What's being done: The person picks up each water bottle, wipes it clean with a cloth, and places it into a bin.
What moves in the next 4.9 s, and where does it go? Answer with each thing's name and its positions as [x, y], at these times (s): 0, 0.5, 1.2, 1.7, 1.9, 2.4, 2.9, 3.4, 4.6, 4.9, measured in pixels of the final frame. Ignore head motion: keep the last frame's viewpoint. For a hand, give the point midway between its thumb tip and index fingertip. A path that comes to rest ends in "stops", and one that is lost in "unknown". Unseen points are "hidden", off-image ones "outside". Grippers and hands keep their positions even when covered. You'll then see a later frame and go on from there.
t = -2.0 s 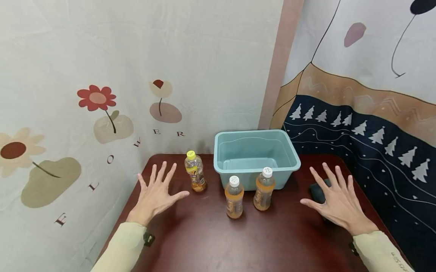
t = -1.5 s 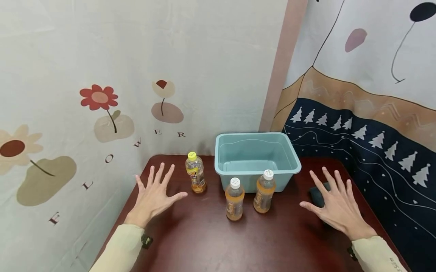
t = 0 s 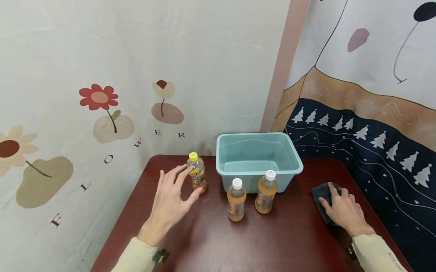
white-capped bottle with orange label: [236, 202] [236, 202] [236, 202] [235, 201] [232, 201] [228, 200] [225, 201] stops
dark gray cloth: [324, 199] [322, 199] [320, 198] [318, 193] [316, 194] [307, 197] [267, 205] [241, 202] [235, 206] [236, 214]
left hand: [191, 179] [215, 181] [235, 185] [232, 186] [229, 185] [224, 183] [221, 187] stops
right hand: [322, 192] [325, 195] [320, 191] [317, 185] [316, 185] [304, 188] [262, 194] [237, 192] [225, 195] [227, 201]

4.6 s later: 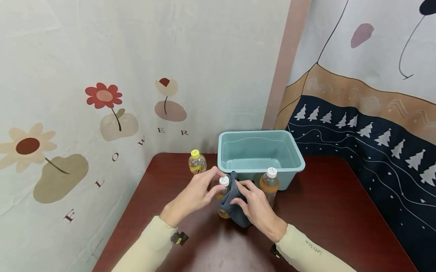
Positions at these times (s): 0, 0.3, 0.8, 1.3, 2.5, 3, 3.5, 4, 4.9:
dark gray cloth: [234, 202] [236, 210] [238, 222] [239, 222] [231, 203] [234, 203] [237, 219] [238, 223] [237, 213]
right hand: [226, 192] [228, 198] [228, 209] [228, 205] [221, 189] [224, 194] [227, 208] [230, 212] [229, 198]

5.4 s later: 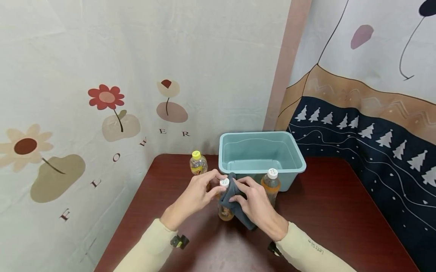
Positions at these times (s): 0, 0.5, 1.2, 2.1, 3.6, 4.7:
dark gray cloth: [235, 203] [234, 202] [238, 215] [239, 223] [234, 202] [239, 206]
right hand: [225, 190] [223, 189] [229, 202] [229, 211] [224, 188] [230, 194]

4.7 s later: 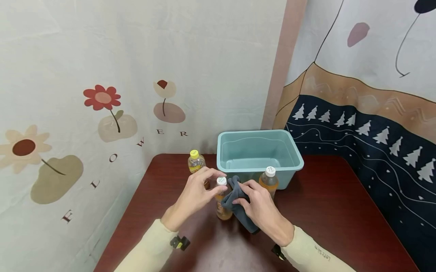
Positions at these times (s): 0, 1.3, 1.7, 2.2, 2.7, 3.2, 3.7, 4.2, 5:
dark gray cloth: [238, 206] [233, 202] [236, 207] [238, 222] [238, 222] [237, 213] [233, 204] [234, 205] [238, 224]
right hand: [229, 193] [222, 192] [226, 196] [228, 210] [228, 211] [226, 199] [221, 190] [222, 193] [229, 213]

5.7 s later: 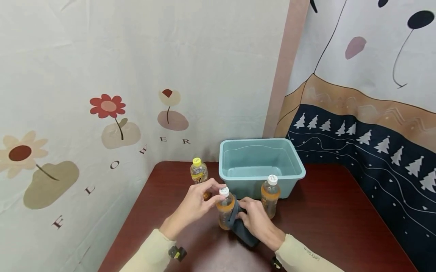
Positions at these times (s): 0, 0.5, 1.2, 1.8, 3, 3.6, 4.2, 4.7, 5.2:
dark gray cloth: [239, 225] [236, 212] [233, 212] [240, 223] [240, 231] [239, 217] [236, 212] [241, 214] [243, 215]
right hand: [229, 209] [227, 199] [222, 200] [228, 212] [228, 217] [226, 203] [224, 199] [230, 202] [232, 202]

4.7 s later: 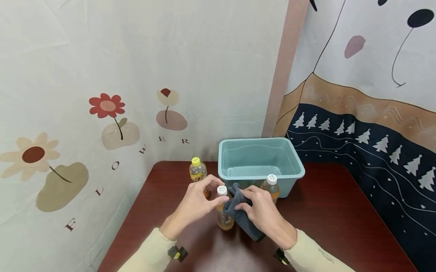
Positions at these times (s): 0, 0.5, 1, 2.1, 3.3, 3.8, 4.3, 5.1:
dark gray cloth: [240, 214] [242, 214] [235, 211] [240, 231] [235, 212] [237, 212] [240, 226] [241, 231]
right hand: [229, 202] [232, 202] [223, 197] [230, 218] [223, 197] [224, 199] [229, 212] [231, 219]

